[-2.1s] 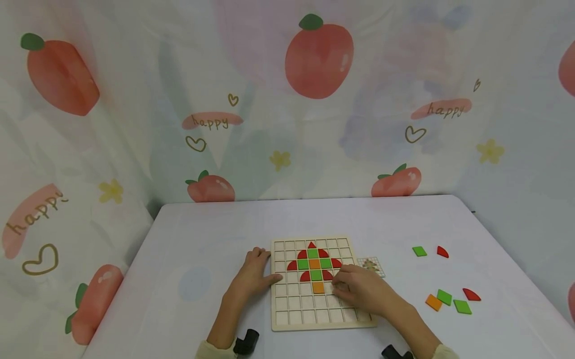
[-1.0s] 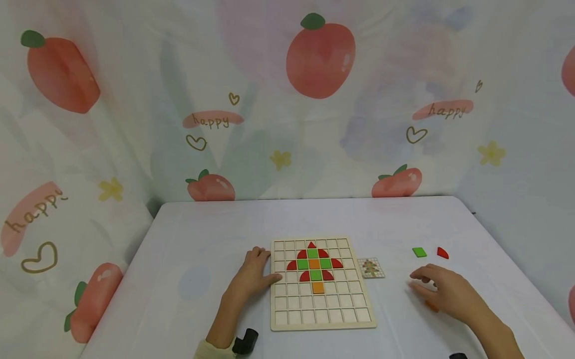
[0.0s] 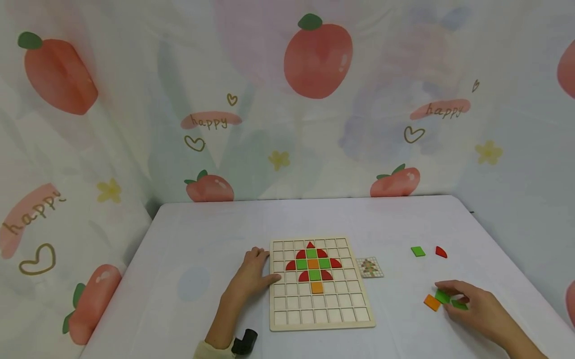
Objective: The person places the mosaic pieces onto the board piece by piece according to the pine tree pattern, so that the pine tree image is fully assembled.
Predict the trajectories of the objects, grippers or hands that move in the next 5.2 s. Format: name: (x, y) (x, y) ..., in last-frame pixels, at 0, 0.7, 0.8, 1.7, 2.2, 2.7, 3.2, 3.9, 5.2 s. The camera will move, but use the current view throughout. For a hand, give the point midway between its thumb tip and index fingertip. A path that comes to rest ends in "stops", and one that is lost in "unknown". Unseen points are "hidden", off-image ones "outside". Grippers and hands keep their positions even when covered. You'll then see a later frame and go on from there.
green square tile: (443, 296) (442, 297) (441, 297) (390, 286) (370, 287) (348, 288) (332, 288) stops
right hand: (449, 296) (445, 291) (443, 292) (393, 283) (373, 284) (352, 286) (338, 290) (337, 292) (408, 286)

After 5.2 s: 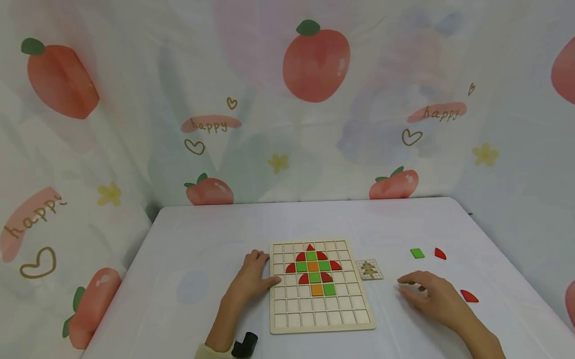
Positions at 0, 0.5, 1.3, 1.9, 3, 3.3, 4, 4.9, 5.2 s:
green square tile: (460, 308) (460, 308) (460, 308) (454, 308) (402, 287) (386, 286) (347, 286) (305, 293) (304, 291)
right hand: (407, 287) (436, 290) (468, 308) (462, 309) (410, 290) (395, 288) (357, 288) (318, 296) (316, 297)

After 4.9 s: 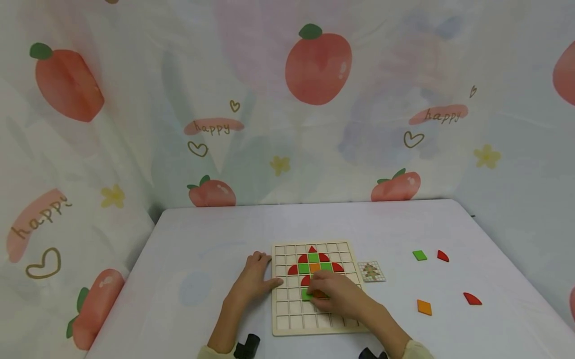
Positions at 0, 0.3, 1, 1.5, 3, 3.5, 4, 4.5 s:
green square tile: (420, 255) (420, 255) (420, 255) (420, 255) (419, 257) (411, 265) (392, 273) (371, 281)
right hand: (320, 298) (318, 299) (355, 293) (389, 290) (426, 257) (419, 266) (399, 274) (380, 282)

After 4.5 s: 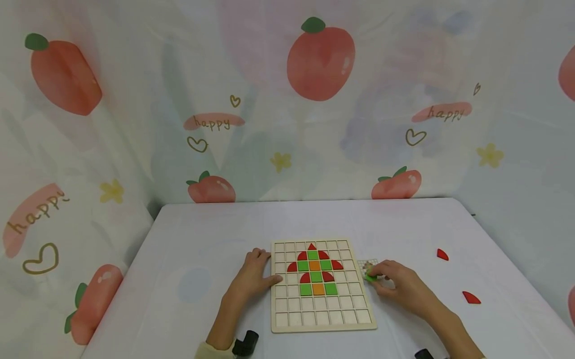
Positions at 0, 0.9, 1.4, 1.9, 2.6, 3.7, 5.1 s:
green square tile: (370, 279) (331, 303) (318, 302) stops
orange square tile: (423, 306) (423, 306) (423, 306) (423, 306) hidden (421, 305) (326, 321)
right hand: (380, 281) (340, 305) (326, 312) (332, 310) (390, 299) (425, 306) (332, 322)

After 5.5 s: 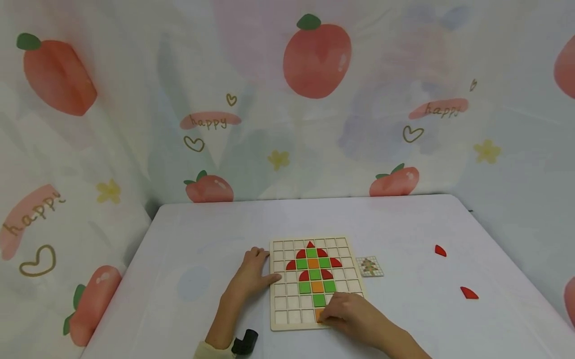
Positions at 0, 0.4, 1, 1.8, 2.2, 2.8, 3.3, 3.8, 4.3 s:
red quarter-circle tile: (440, 251) (440, 251) (440, 250) (439, 249) (432, 250) (395, 259) (366, 272) (348, 288) (341, 285)
right hand: (331, 320) (365, 294) (421, 253) (447, 248) (438, 248) (400, 257) (371, 273) (352, 288) (345, 284)

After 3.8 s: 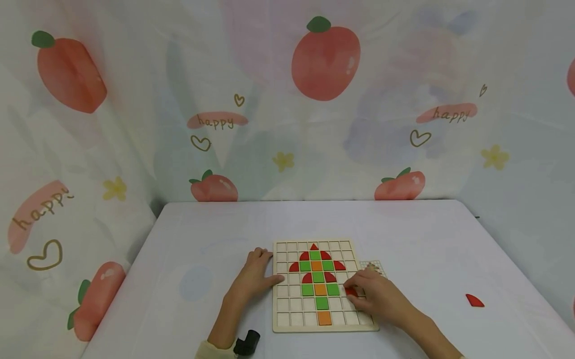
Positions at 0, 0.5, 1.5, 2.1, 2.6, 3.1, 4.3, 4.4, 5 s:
red quarter-circle tile: (474, 301) (474, 301) (474, 301) (474, 301) (474, 301) (474, 300) (429, 285) (422, 284) (385, 282)
right hand: (356, 292) (349, 288) (383, 292) (428, 285) (456, 289) (474, 296) (431, 284) (424, 283) (389, 281)

